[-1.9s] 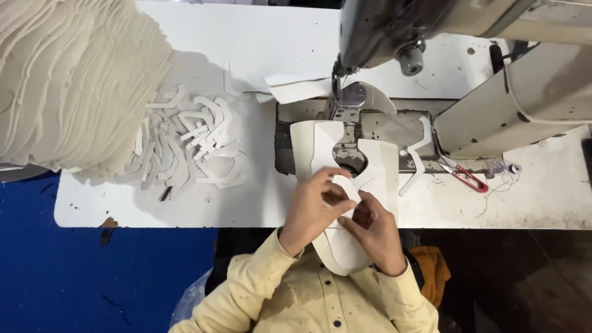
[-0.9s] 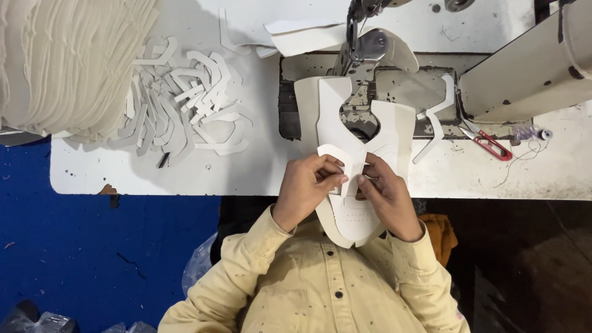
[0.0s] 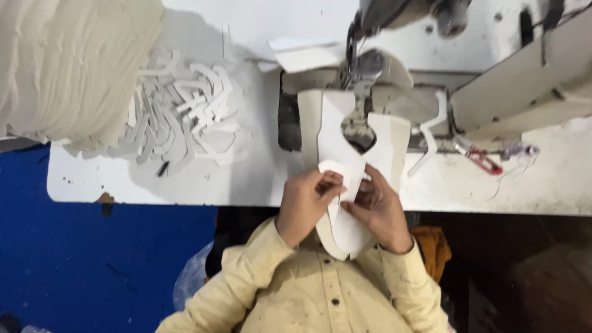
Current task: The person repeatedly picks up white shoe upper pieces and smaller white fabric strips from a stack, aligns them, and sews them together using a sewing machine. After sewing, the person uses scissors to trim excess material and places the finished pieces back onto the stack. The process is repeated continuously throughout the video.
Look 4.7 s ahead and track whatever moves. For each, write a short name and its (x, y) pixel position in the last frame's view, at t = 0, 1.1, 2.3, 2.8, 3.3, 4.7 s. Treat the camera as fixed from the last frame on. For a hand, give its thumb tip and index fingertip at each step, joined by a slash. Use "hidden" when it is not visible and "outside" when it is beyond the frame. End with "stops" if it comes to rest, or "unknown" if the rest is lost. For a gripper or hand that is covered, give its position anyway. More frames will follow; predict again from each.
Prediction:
white shoe upper: (352, 166) (348, 158) (341, 109) (329, 109) (330, 122) (393, 107)
white angled fabric strip: (344, 174) (352, 168) (329, 102) (331, 95) (350, 95) (368, 88)
left hand: (345, 186)/(337, 179) (325, 158)/(326, 152) (353, 78)/(369, 32) (347, 67)/(355, 40) (353, 82)/(338, 56) (357, 77)/(331, 54)
right hand: (344, 205)/(359, 162) (336, 203)/(352, 172) (346, 106)/(339, 113) (349, 91)/(343, 103) (366, 84)/(358, 98) (440, 143)/(473, 101)

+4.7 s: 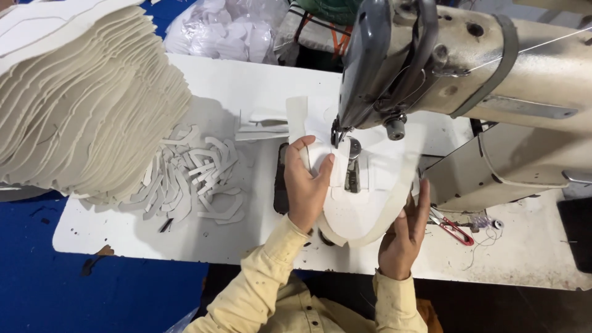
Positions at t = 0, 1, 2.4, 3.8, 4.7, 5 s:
white shoe upper: (359, 180) (345, 185) (345, 185) (350, 174) (351, 170) (350, 166)
white shoe upper: (264, 128) (275, 132) (222, 102) hidden hidden hidden
white angled fabric strip: (340, 165) (336, 164) (336, 164) (334, 159) (337, 155) (336, 151)
black scissors: (326, 237) (305, 246) (275, 214) (308, 217) stops
left hand: (331, 157)/(312, 141) (277, 127)/(286, 118) (238, 132)/(222, 131) (326, 153)/(317, 132) (330, 164)/(323, 141) (328, 161)/(319, 136)
right hand: (396, 210)/(418, 179) (314, 258)/(315, 237) (290, 216)/(303, 199) (368, 199)/(393, 169) (373, 191)/(398, 163) (370, 195)/(395, 162)

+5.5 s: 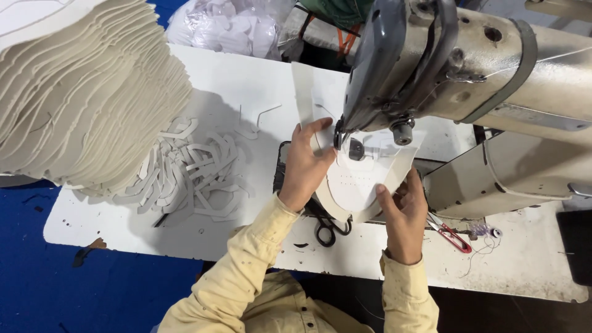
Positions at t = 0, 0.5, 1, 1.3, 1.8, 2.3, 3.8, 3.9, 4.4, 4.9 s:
white shoe upper: (354, 157) (326, 146) (330, 151) (332, 148) (336, 173) (338, 165) (333, 154) (335, 153) (355, 147) (331, 149)
left hand: (332, 149)/(328, 122) (327, 165)/(316, 135) (315, 174)/(318, 162) (299, 118)/(288, 105) (328, 182)/(324, 163) (337, 183)/(331, 161) (330, 169)/(323, 149) (331, 164)/(325, 144) (329, 124)/(335, 116) (157, 75)/(111, 39)
right hand: (380, 187)/(403, 161) (524, 199)/(574, 183) (516, 196)/(558, 181) (517, 204)/(571, 180) (365, 214)/(354, 199) (366, 198)/(362, 195) (348, 168)/(364, 136) (349, 165)/(362, 133) (351, 162)/(370, 139) (376, 141)/(367, 133)

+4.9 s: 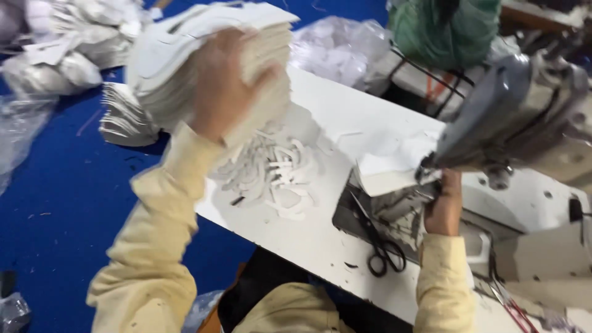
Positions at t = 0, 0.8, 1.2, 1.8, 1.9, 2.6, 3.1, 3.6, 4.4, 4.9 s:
white shoe upper: (398, 168) (423, 174) stops
white shoe upper: (190, 37) hidden hidden (385, 254) (390, 248) (396, 265) (385, 253) (373, 227) stops
white angled fabric strip: hidden hidden hidden hidden hidden hidden (301, 154) (331, 234) (370, 224) (369, 226)
right hand: (449, 170)/(440, 161) (428, 242)/(459, 229) (363, 250)/(358, 241) (417, 295)/(453, 286) (383, 285)/(408, 269) (391, 299)/(405, 291) (379, 278)/(388, 270) (370, 252)/(381, 229) (372, 246)/(378, 225) (362, 254)/(377, 226)

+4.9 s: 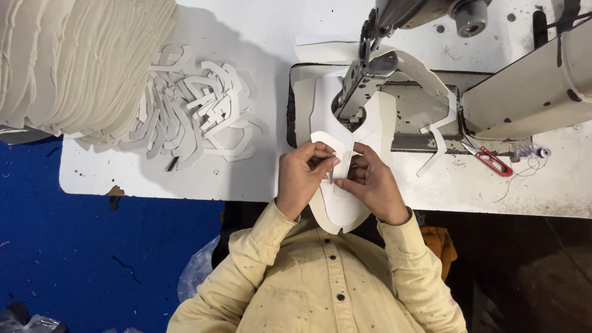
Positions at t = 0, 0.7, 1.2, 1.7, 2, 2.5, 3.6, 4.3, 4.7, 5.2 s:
white shoe upper: (342, 150) (340, 151) (342, 156) (365, 154) (352, 147) (346, 128) (334, 129) (366, 129) (386, 119) (375, 121)
white angled fabric strip: (337, 150) (340, 158) (346, 166) (355, 183) (346, 159) (343, 127) (357, 106) (363, 93) (374, 95) (373, 96)
black scissors: (269, 122) (269, 122) (269, 122) (269, 122) (269, 122) (269, 122) (269, 122) (269, 122) (269, 122) (333, 220)
left hand: (337, 159)/(331, 154) (324, 156)/(321, 140) (317, 153)/(321, 146) (357, 151)/(350, 134) (366, 127)/(360, 96) (366, 95)/(370, 67) (361, 88)/(347, 61) (362, 68)/(341, 52) (361, 76)/(339, 66) (296, 17)/(284, 19)
right hand: (337, 183)/(346, 146) (333, 193)/(347, 158) (333, 196)/(349, 167) (365, 183)/(360, 175) (361, 156)/(354, 160) (360, 122)/(349, 130) (372, 93)/(360, 100) (425, 158)/(417, 136) (409, 165)/(415, 148) (350, 185)/(350, 169)

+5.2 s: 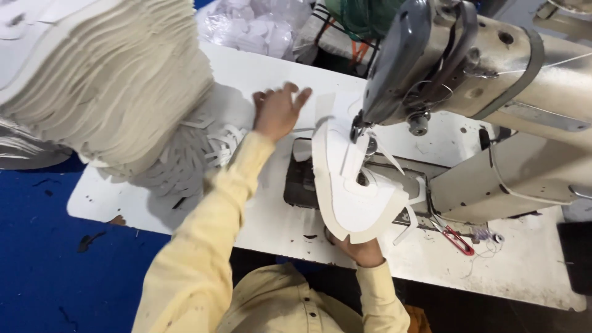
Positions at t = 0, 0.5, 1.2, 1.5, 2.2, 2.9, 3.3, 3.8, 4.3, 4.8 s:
white shoe upper: (305, 141) (271, 82) (261, 97) (261, 101) (294, 17) hidden hidden hidden hidden hidden
white shoe upper: (353, 180) (353, 180) (353, 180) (353, 180) (353, 180) (378, 172) (377, 163) (379, 155) (375, 158) (355, 140)
white angled fabric strip: (353, 157) (353, 157) (353, 157) (353, 157) (353, 157) (365, 158) (366, 149) (367, 143) (365, 145) hidden
black scissors: (330, 233) (320, 225) (295, 182) (298, 180) (352, 214) stops
left hand: (308, 97)/(297, 97) (292, 120)/(268, 103) (285, 127)/(265, 127) (287, 127)/(267, 128) (314, 96)/(296, 58) (357, 158)/(347, 140) (356, 147)/(345, 122) (356, 151)/(350, 128) stops
right hand: (335, 231)/(336, 217) (319, 228)/(324, 223) (294, 206)/(314, 191) (298, 206)/(314, 185) (370, 218)/(369, 206) (397, 200)/(414, 180) (401, 182)/(416, 164) (400, 175)/(421, 152) (395, 181)/(416, 157) (485, 176)/(517, 154)

